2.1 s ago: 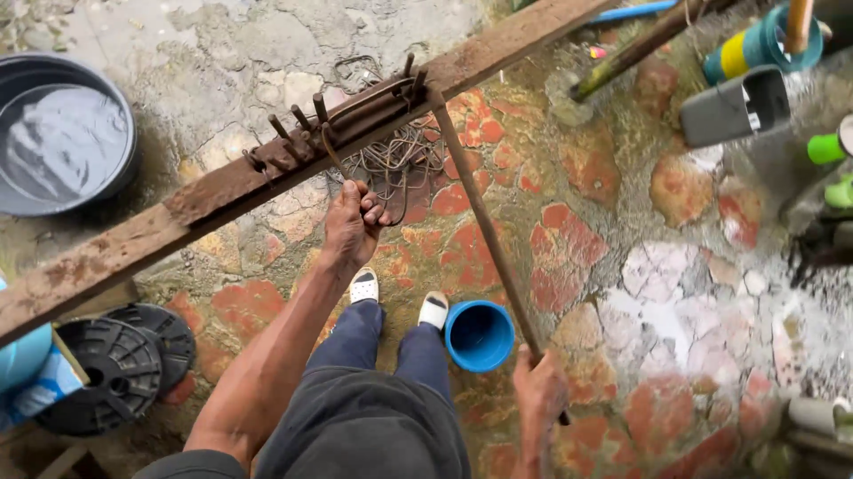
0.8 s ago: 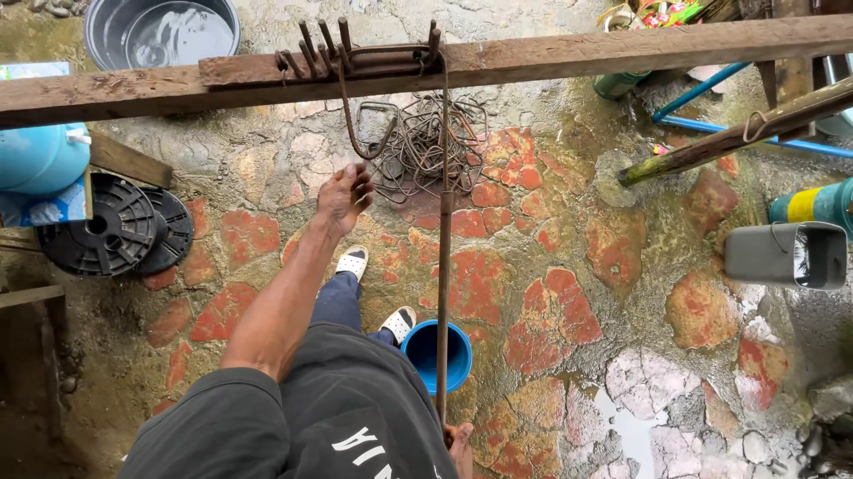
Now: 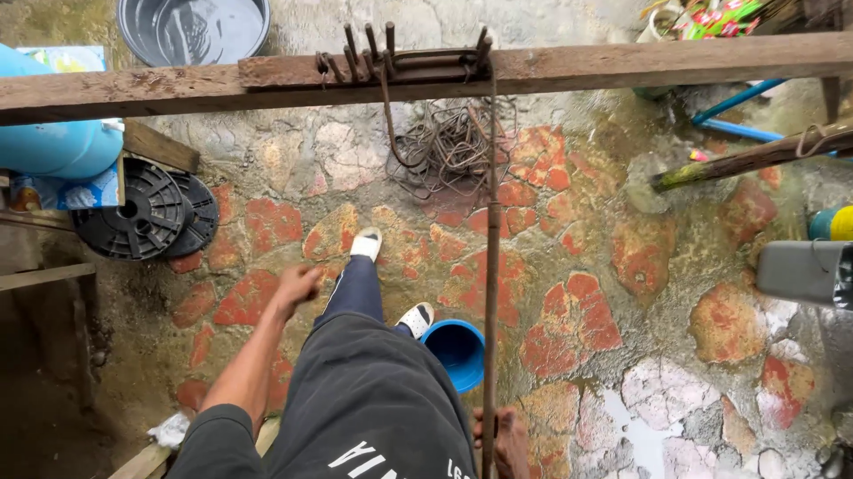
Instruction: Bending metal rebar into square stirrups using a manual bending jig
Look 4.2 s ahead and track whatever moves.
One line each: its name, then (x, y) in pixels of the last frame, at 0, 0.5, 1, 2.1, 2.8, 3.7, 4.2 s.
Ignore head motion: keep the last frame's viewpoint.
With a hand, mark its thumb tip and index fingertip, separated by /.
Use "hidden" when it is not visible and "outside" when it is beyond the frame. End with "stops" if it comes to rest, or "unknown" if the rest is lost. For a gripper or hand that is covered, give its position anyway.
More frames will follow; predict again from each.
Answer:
bent rusty rebar stirrup: (388, 106) (397, 128) (394, 119) (387, 109) (387, 109) (345, 97) outside
long rusty metal pipe: (490, 346) (498, 347) (487, 381) (482, 346) (489, 311) (515, 357) (583, 215)
left hand: (319, 271)/(316, 280) (374, 122)/(388, 149) (376, 120)/(378, 153) (325, 147)/(336, 165) (333, 157)/(340, 164) (342, 71)/(356, 82) (320, 22)/(328, 33)
right hand: (511, 409)/(477, 418) (470, 402)/(469, 438) (462, 410)/(453, 441) (471, 393)/(466, 405) (482, 344)/(466, 363) (501, 214)/(498, 220) (547, 224)/(578, 186)

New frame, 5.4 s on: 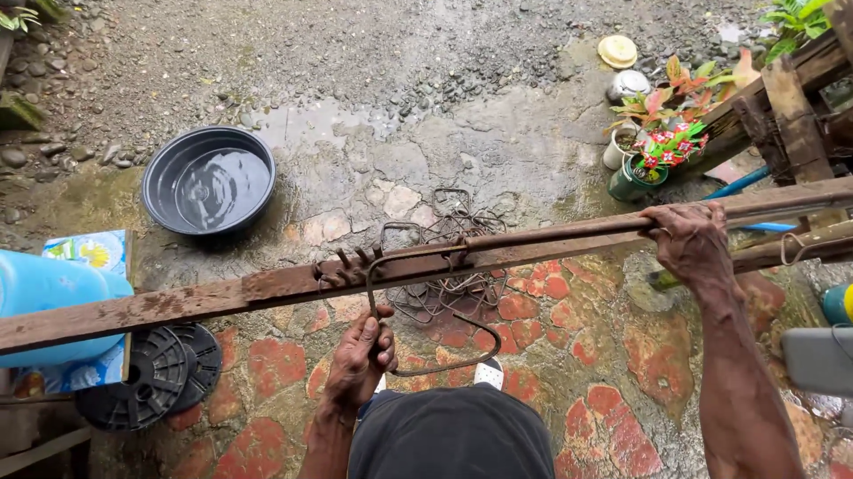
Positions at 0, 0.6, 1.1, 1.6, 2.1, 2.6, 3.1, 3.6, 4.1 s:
long rusty metal pipe: (640, 224) (649, 217) (613, 229) (609, 226) (609, 226) (622, 228) (607, 238) stops
right hand: (648, 229)/(641, 215) (662, 221)/(659, 211) (618, 244)/(613, 217) (617, 289)/(630, 260) (711, 227)/(746, 191) (734, 226)/(768, 212) (730, 235)/(754, 234) (715, 237)/(749, 238) (718, 231)/(747, 237)

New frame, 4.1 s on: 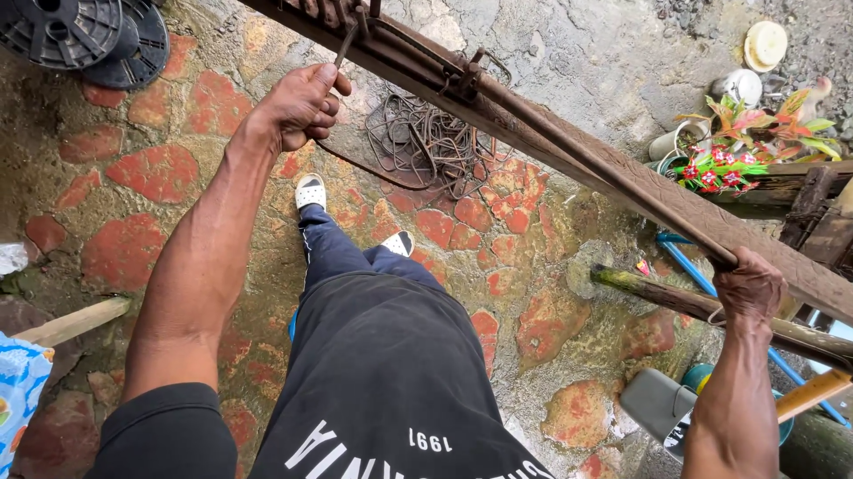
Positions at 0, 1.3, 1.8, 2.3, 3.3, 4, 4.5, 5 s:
bent rusty rebar stirrup: (341, 56) (355, 35) (345, 118) (375, 147) (393, 105) (405, 106) (618, 13) (404, 88)
long rusty metal pipe: (616, 180) hidden (483, 306) (352, 303) (377, 325) (367, 368) (473, 331) (526, 322)
left hand: (335, 64)/(342, 88) (348, 37)/(351, 66) (342, 50)/(334, 71) (373, 71)/(372, 98) (338, 69)/(335, 96) (337, 57)/(335, 80) outside (351, 128)/(382, 147)

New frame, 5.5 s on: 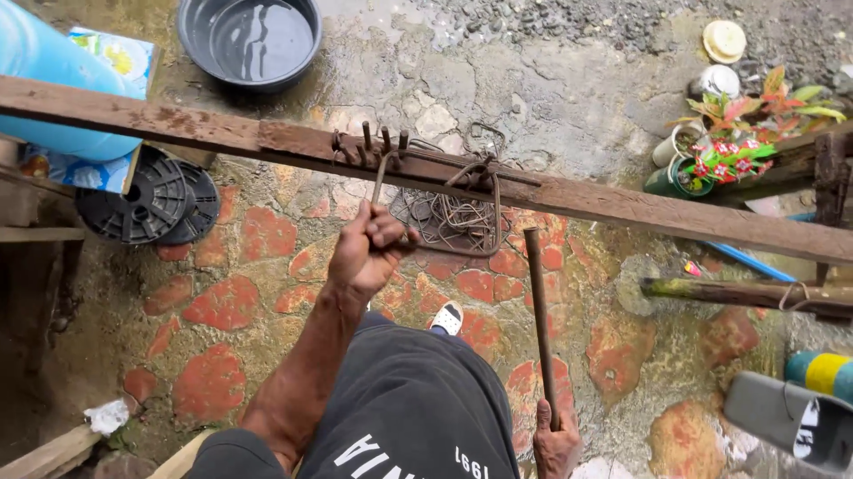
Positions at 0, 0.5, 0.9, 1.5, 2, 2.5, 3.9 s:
bent rusty rebar stirrup: (440, 200) (433, 208) (429, 211) (429, 208) (427, 212) stops
long rusty metal pipe: (542, 335) (557, 344) (567, 357) (569, 336) (639, 285) (674, 208) (661, 207)
left hand: (365, 201)/(375, 213) (368, 217)/(378, 233) stops
right hand: (542, 402)/(545, 427) (546, 409)/(547, 423) (562, 392)/(568, 396) (565, 369)/(567, 379) (665, 309)/(660, 309) (692, 212)/(698, 207) (680, 215)/(687, 204)

